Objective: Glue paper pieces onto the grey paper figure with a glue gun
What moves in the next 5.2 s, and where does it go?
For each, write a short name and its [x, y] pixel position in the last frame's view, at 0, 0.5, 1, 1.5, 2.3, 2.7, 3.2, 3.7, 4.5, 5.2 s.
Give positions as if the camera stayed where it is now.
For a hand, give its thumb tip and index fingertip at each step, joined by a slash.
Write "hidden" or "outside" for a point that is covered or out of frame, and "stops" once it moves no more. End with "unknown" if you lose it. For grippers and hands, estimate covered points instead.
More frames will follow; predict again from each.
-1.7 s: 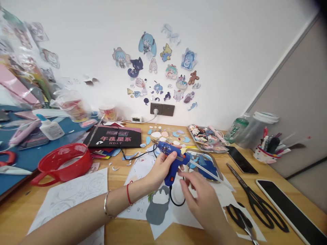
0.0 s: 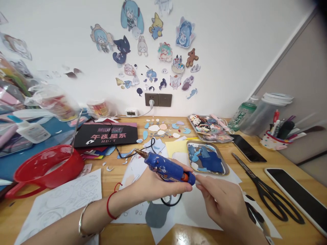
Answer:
blue hot glue gun with glue stick: [168, 168] [167, 170] [169, 167] [166, 170] [170, 175] [170, 175] [169, 177] [168, 178] [170, 169] [167, 167]
left hand: [192, 187]/[192, 173] [192, 191]/[193, 175] [197, 188]/[193, 166] [192, 187]/[193, 174] [198, 190]/[194, 178] [198, 189]/[192, 178] [196, 188]/[191, 179] [196, 186]/[191, 178] [186, 194]/[189, 171] [188, 193]/[189, 173]

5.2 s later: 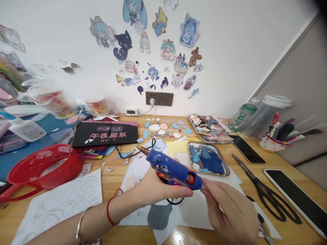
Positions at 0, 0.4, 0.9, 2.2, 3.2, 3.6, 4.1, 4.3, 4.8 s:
blue hot glue gun with glue stick: [172, 169] [171, 169] [172, 170] [196, 166] [202, 169] [201, 168] [197, 170] [188, 174] [189, 168]
left hand: [194, 197]/[194, 175] [193, 194]/[193, 173] [194, 196]/[194, 174] [206, 214]/[198, 168] [146, 176]/[149, 174] [147, 177]/[150, 178] [147, 177]/[149, 180] [147, 177]/[149, 179] [146, 174]/[148, 173]
right hand: [205, 187]/[200, 181] [205, 190]/[196, 181] [208, 188]/[199, 182] [176, 174]/[175, 172] [183, 175]/[193, 179] [185, 172]/[197, 182] [182, 178]/[188, 176] [179, 183]/[185, 172] [178, 175]/[184, 177]

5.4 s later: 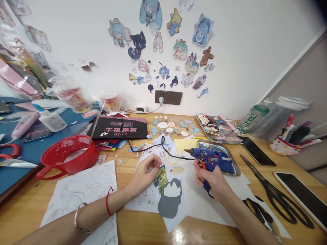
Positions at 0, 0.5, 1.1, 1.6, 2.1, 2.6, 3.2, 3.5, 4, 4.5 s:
blue hot glue gun with glue stick: [208, 159] [207, 163] [204, 162] [200, 169] [210, 169] [204, 178] [202, 193] [199, 194] [197, 196] [200, 193]
left hand: [158, 168]/[160, 167] [157, 169]/[160, 166] [156, 170]/[160, 169] [158, 170]/[161, 171] [168, 185]/[174, 180] [173, 198]/[176, 188] [170, 182]/[171, 192] stops
right hand: [197, 172]/[201, 170] [195, 173]/[198, 173] [190, 168]/[192, 169] [187, 174]/[187, 170] [199, 176]/[198, 172] [196, 184]/[203, 185] [199, 192]/[205, 196] [200, 193]/[206, 200] [202, 196]/[206, 200] [199, 192]/[207, 199]

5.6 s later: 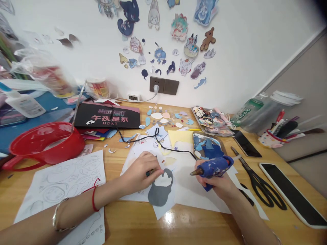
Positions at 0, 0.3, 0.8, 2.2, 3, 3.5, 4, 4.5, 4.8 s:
blue hot glue gun with glue stick: [214, 168] [200, 161] [181, 145] [158, 125] [158, 126] [159, 129] [178, 135] [197, 160] [198, 164]
left hand: [162, 170]/[159, 177] [156, 154]/[156, 171] [192, 166]/[188, 144] [177, 139]/[172, 136] [177, 139]/[173, 136] [177, 144]/[174, 145] [189, 147]/[187, 143] [191, 168]/[205, 153] [194, 170]/[210, 153]
right hand: [202, 179]/[200, 179] [187, 166]/[189, 173] [181, 148]/[177, 150] [216, 134]/[207, 131] [210, 134]/[201, 128] [216, 140]/[208, 123] [195, 149]/[184, 128] [194, 157]/[187, 157] [196, 156]/[187, 159]

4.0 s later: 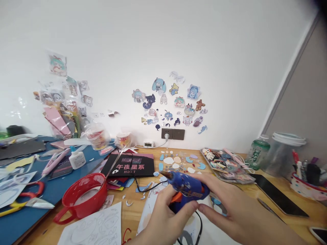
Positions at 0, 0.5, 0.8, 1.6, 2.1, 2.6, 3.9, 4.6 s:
blue hot glue gun with glue stick: [187, 186] [206, 213] [208, 218] [200, 208] [193, 175] [196, 184] [198, 178] [200, 178]
left hand: [197, 199]/[195, 195] [203, 223]/[211, 205] [204, 224]/[213, 204] [198, 216]/[203, 202] [179, 186]/[180, 166] [178, 190]/[184, 176] [188, 202]/[187, 178] [198, 218]/[195, 191]
right hand: [202, 201]/[190, 181] [204, 210]/[198, 210] [206, 209]/[198, 212] [204, 207]/[197, 206] [186, 189]/[186, 191] [183, 203]/[184, 169] [187, 175]/[185, 186] [185, 181]/[193, 195]

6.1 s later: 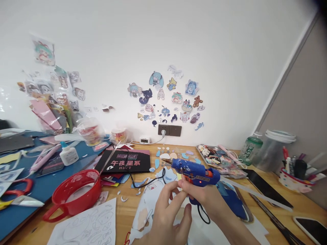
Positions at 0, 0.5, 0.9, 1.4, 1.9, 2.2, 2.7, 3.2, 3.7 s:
blue hot glue gun with glue stick: [195, 173] [195, 175] [194, 177] [198, 185] [201, 181] [209, 186] [225, 209] [228, 239] [226, 241]
left hand: [182, 205]/[190, 189] [187, 211]/[193, 193] [189, 219]/[197, 200] [189, 235]/[202, 209] [194, 235]/[201, 201] [178, 234]/[189, 216] outside/[182, 238] outside outside

